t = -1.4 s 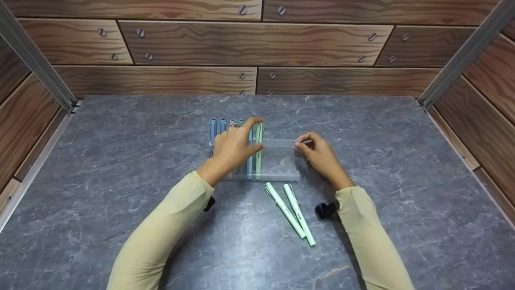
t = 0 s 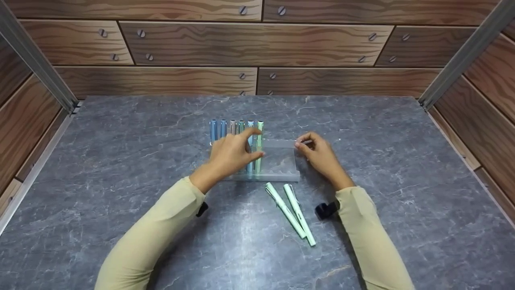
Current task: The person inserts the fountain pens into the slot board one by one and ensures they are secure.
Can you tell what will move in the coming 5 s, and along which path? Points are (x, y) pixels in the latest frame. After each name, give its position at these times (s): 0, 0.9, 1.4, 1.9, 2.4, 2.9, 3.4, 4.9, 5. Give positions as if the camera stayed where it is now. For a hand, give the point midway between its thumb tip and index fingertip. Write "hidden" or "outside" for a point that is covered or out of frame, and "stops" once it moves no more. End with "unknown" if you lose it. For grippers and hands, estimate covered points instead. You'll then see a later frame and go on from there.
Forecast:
left hand: (272, 147) (280, 180) (283, 186) (285, 190) (284, 194) (287, 202) (287, 206) stops

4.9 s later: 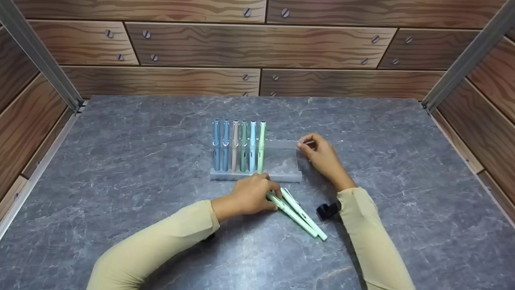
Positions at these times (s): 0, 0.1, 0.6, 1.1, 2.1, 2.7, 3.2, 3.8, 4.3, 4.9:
mint green fountain pen: (292, 215) (292, 215) (291, 214) (289, 210) (283, 190) (279, 172) (274, 162) (267, 151) (267, 149) (272, 149)
left hand: (286, 207) (286, 207) (285, 208) (286, 205) (286, 186) (288, 160) (280, 146) (277, 137) (277, 135) (283, 136)

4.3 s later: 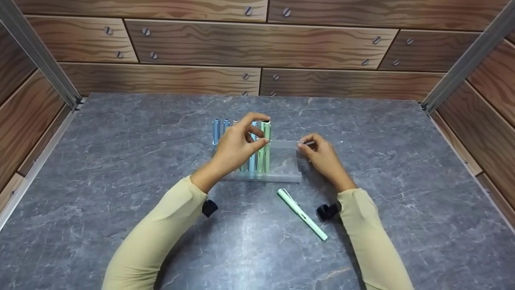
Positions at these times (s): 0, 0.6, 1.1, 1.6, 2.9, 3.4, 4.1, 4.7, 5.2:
left hand: (277, 135) (284, 136) (283, 139) (283, 140) (283, 139) (284, 138) (282, 137) (281, 136) (287, 145)

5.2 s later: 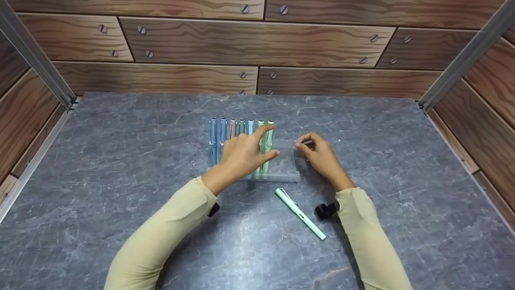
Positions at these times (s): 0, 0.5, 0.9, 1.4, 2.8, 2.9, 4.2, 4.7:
left hand: (285, 144) (296, 164) (299, 180) (296, 191) (292, 201) (291, 201) (289, 202) (286, 205)

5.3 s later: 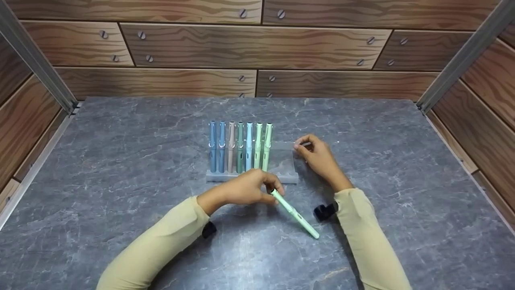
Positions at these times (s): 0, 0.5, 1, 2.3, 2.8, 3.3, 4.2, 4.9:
mint green fountain pen: (295, 214) (292, 208) (288, 192) (279, 156) (277, 151) (274, 151) (275, 155) (278, 154)
left hand: (287, 203) (290, 194) (288, 173) (285, 139) (284, 135) (283, 138) (284, 144) (290, 145)

